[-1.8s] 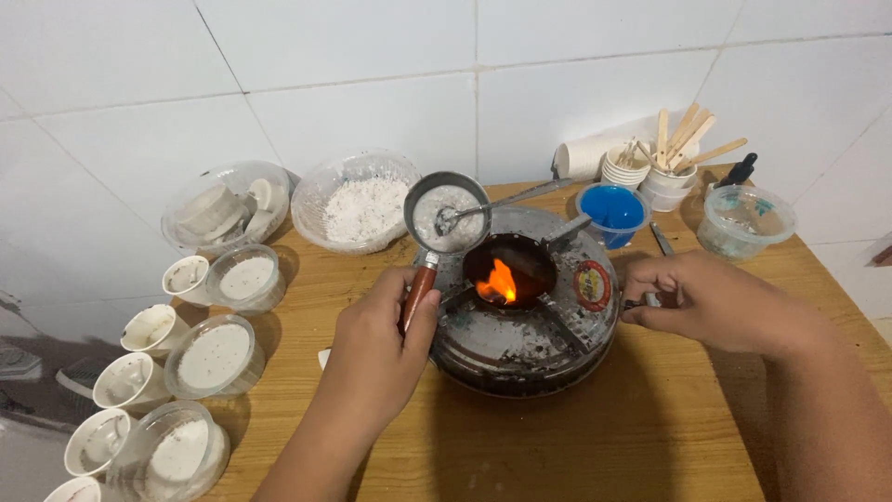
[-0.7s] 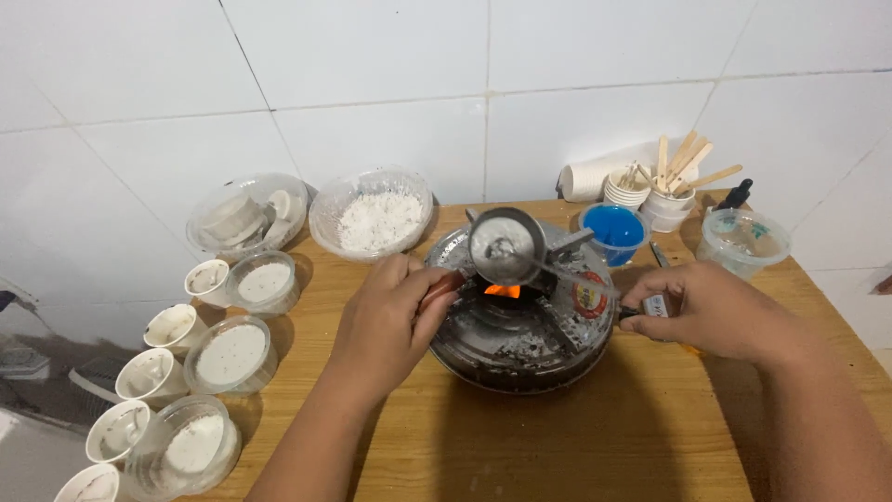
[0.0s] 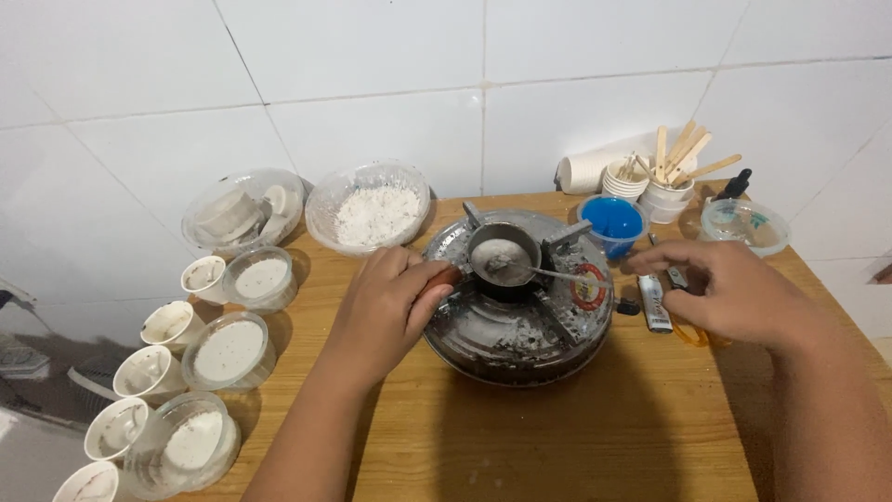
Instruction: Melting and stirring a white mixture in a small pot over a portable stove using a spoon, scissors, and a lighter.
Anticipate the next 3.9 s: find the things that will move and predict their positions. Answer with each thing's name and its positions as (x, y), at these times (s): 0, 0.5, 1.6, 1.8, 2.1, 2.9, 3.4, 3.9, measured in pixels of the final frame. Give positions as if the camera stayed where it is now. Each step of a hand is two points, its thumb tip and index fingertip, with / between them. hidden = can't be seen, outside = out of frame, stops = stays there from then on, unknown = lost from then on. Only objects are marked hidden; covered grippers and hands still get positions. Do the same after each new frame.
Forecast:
left hand: (445, 288)/(449, 266) (465, 283)/(438, 218) (449, 291)/(431, 275) (446, 292)/(428, 284) (447, 292)/(440, 282) (451, 296)/(431, 294) (452, 294)/(441, 275) (452, 296)/(435, 276)
right hand: (673, 297)/(626, 268) (689, 271)/(646, 248) (585, 295)/(567, 235) (590, 280)/(569, 253) (583, 277)/(566, 265) (580, 280)/(571, 273) (579, 276)/(571, 266) (574, 275)/(567, 271)

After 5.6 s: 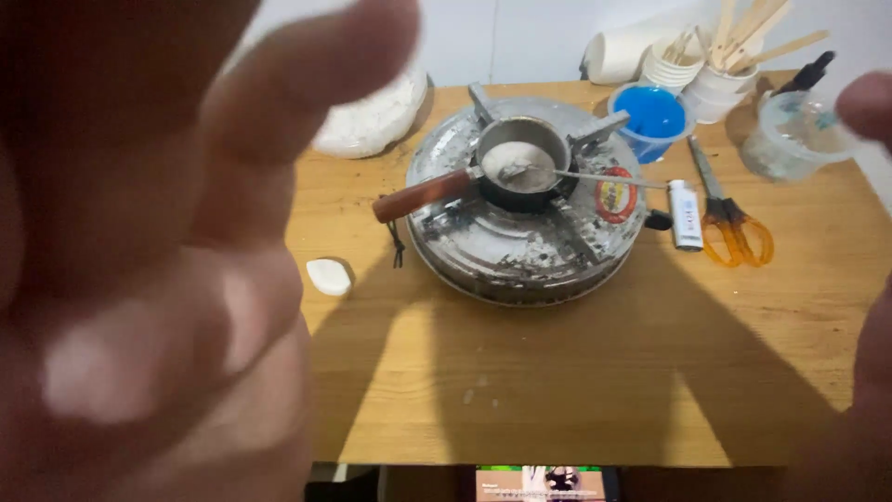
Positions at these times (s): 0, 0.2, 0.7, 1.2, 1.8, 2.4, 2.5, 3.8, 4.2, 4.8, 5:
small metal pot with wooden handle: (516, 165) (516, 165) (516, 165) (516, 165) (519, 182) (521, 181) (521, 179) (522, 188) (519, 183) stops
thin metal spoon: (578, 176) (578, 176) (578, 176) (578, 176) (573, 193) (573, 192) (572, 191) (574, 199) (574, 192) stops

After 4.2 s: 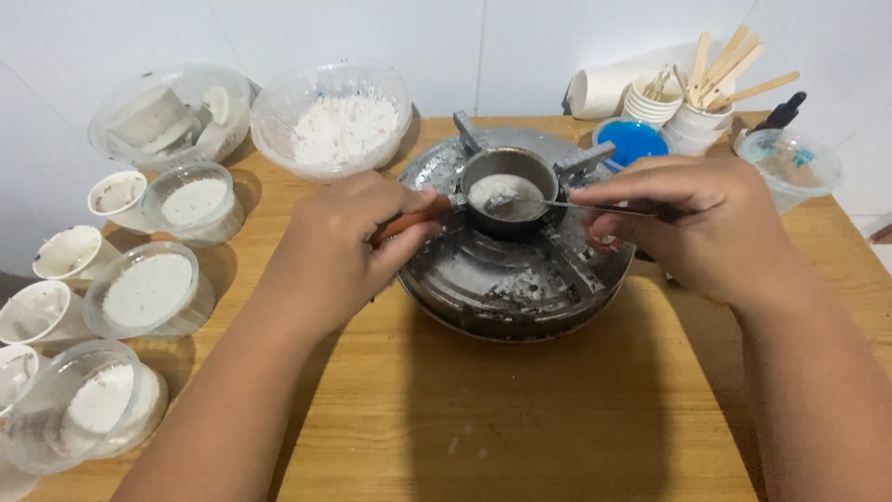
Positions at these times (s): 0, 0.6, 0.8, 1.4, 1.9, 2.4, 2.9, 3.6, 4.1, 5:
right hand: (600, 223)/(583, 203) (593, 204)/(581, 194) (589, 210)/(580, 197) (588, 219)/(585, 210) (596, 220)/(612, 216) (607, 218)/(609, 220) (605, 221)/(608, 223) (596, 218)/(651, 245) (588, 223)/(620, 240) (592, 212)/(579, 206)

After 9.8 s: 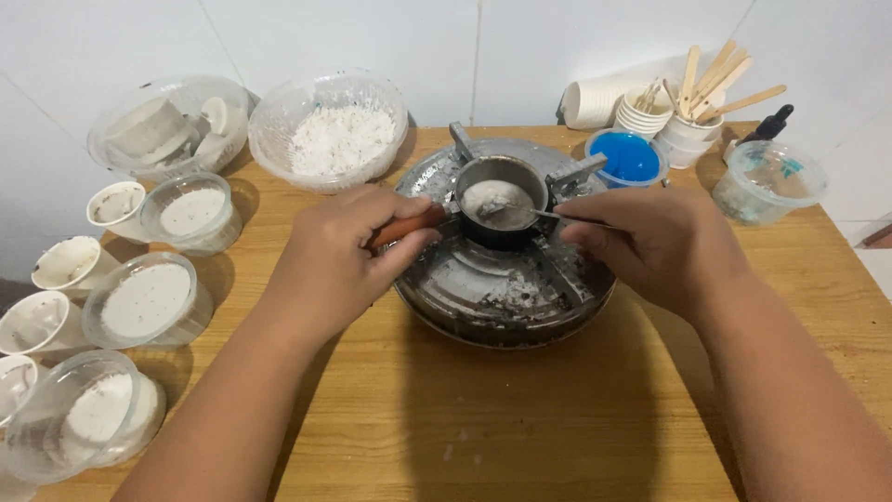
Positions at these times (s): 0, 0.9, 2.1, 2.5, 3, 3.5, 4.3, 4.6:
right hand: (571, 229)/(566, 215) (571, 227)/(573, 203) (590, 230)/(571, 212) (592, 215)/(572, 211) (602, 214)/(575, 203) (606, 230)/(597, 205) (609, 202)/(573, 204) (598, 211)/(574, 203)

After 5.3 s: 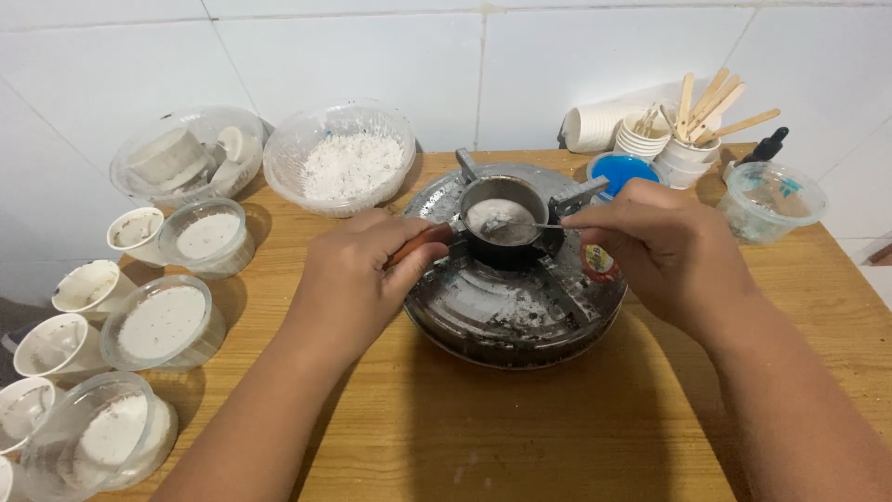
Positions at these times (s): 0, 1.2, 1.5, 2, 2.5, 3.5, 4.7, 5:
left hand: (436, 248)/(442, 233) (434, 250)/(436, 235) (431, 243)/(421, 234) (441, 255)/(425, 261) (439, 253)/(406, 264) stops
right hand: (605, 226)/(570, 228) (594, 244)/(615, 249) (598, 232)/(665, 263) (600, 218)/(651, 257) (609, 209)/(650, 249) (598, 207)/(618, 252) (604, 208)/(628, 249) (586, 222)/(609, 256)

